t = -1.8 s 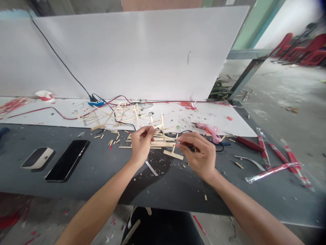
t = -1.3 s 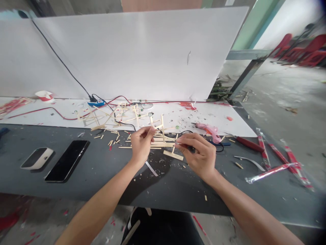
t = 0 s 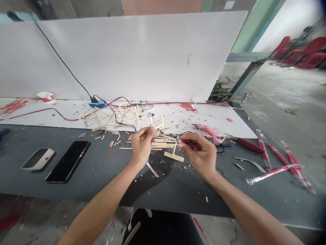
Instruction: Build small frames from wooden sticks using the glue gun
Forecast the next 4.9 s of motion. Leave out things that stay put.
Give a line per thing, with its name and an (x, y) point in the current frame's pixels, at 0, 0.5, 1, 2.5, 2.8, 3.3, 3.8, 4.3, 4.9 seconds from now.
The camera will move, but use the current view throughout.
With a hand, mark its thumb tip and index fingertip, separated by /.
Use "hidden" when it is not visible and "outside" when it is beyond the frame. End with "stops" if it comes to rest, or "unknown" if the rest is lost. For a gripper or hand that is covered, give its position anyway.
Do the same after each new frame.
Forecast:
left hand: (155, 128)/(156, 130) (155, 128)/(156, 130) (156, 129)/(156, 130) (161, 130)/(160, 138) stops
right hand: (180, 145)/(181, 140) (180, 144)/(180, 142) (181, 143)/(179, 142) (184, 140)/(179, 139) stops

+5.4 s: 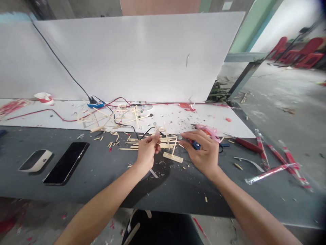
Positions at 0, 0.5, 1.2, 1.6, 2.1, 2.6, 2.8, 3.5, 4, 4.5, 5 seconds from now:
small glued wooden stick frame: (166, 135) (166, 135) (166, 135) (165, 133) (166, 134) (165, 133) (165, 134) (169, 142) (174, 144) (196, 133) (198, 131)
left hand: (163, 133)/(161, 139) (165, 134)/(162, 139) (165, 133)/(161, 141) (164, 133)/(162, 140) (165, 133)/(163, 139) (164, 132)/(163, 139) (162, 131)/(162, 137) (165, 136)/(166, 138) (172, 139)/(171, 141) (177, 147)/(174, 148) (175, 145)/(174, 144)
right hand: (182, 140)/(180, 137) (183, 140)/(180, 135) (189, 135)/(187, 130) (187, 134)/(185, 132) (187, 134)/(183, 134) (187, 134)/(183, 133) (188, 134)/(185, 128) (190, 139)/(185, 134) (185, 141)/(182, 139) (206, 126)/(207, 124) (208, 123)/(206, 120)

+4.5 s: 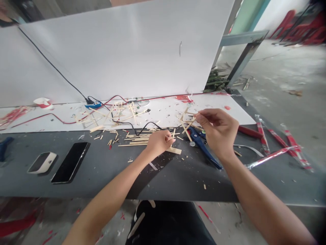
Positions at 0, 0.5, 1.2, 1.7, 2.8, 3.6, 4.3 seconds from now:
small glued wooden stick frame: (188, 124) (191, 121) (173, 111) (172, 112) (172, 110) (174, 107) (174, 107)
left hand: (174, 139)/(171, 141) (172, 137)/(171, 137) (170, 145)/(167, 145) (169, 146)/(168, 146) (169, 146)/(170, 148) (165, 143)/(166, 147) (169, 147)/(169, 144)
right hand: (198, 116)/(200, 114) (201, 113)/(200, 109) (174, 101)/(172, 102) (172, 103)/(171, 105) (176, 103)/(173, 100) (202, 108)/(204, 112) (168, 137)/(170, 140)

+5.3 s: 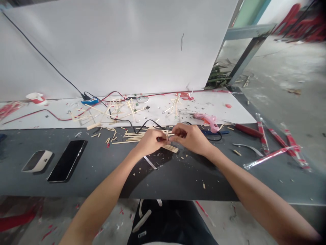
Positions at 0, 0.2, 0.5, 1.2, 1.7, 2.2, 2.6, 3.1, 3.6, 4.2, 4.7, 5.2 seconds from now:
flat strip of joined wooden sticks: (171, 148) (168, 144) (168, 136) (169, 136) (169, 138) (165, 145) (167, 145) (164, 146) (165, 143) (166, 136) stops
thin wooden stick: (169, 135) (161, 130) (157, 127) (139, 116) (140, 117) (150, 121) (160, 134) (156, 131) (145, 121) (160, 126) (163, 128) (163, 128)
left hand: (170, 141)/(167, 144) (168, 135)/(166, 137) (166, 131)/(166, 131) (146, 116)/(146, 120) (149, 117)/(146, 125) (159, 124)/(154, 130) (169, 137)/(163, 141) (163, 132)/(160, 136) (152, 121)/(151, 126) (164, 131)/(160, 139) (165, 133)/(161, 142) (163, 133)/(160, 142)
right hand: (170, 141)/(172, 138) (171, 144)/(171, 139) (169, 142)/(169, 147) (173, 144)/(175, 147) (175, 141)/(176, 144) (171, 146)/(170, 149) (170, 146)/(168, 148) (170, 148)/(166, 146) (170, 143)/(168, 143) (171, 134)/(171, 133) (169, 138)/(167, 138) (173, 136)/(165, 136)

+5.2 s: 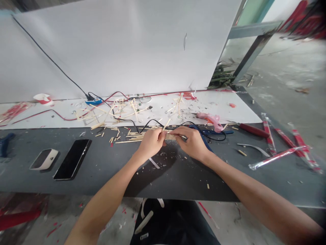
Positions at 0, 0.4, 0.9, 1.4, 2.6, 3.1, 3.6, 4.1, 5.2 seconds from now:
flat strip of joined wooden sticks: (170, 137) (170, 139) (174, 143) (170, 139) (172, 145) (168, 138) (170, 142) (169, 140) (170, 143)
right hand: (176, 135)/(169, 135) (172, 138)/(170, 141) (173, 140)/(172, 144) (177, 136)/(176, 139) (175, 142)/(175, 146) (176, 135)/(177, 137) (173, 140)/(170, 142) (172, 139)/(170, 142) (171, 141)/(171, 145)

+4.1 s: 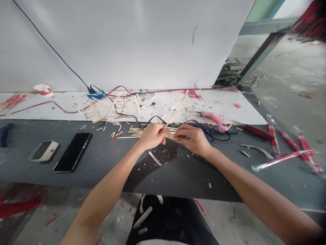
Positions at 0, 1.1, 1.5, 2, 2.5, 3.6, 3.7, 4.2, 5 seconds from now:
flat strip of joined wooden sticks: (172, 137) (173, 140) (173, 139) (170, 131) (172, 132) (175, 132) (175, 134) (176, 134) (175, 130)
thin wooden stick: (169, 123) (169, 124) (169, 125) (163, 118) (162, 119) (173, 123) (174, 123) (175, 124) (168, 118)
left hand: (170, 128)/(164, 139) (172, 130)/(166, 140) (173, 130)/(166, 139) (164, 123)/(160, 133) (165, 125)/(162, 134) (173, 128)/(168, 139) (174, 129)/(169, 140) (175, 131)/(170, 141) (170, 124)/(164, 136)
right hand: (176, 136)/(174, 139) (175, 138)/(174, 142) (176, 138)/(175, 142) (184, 132)/(184, 134) (183, 136)/(177, 132) (177, 135)/(176, 135) (178, 135)/(177, 135) (179, 137)/(177, 137) (185, 128)/(181, 127)

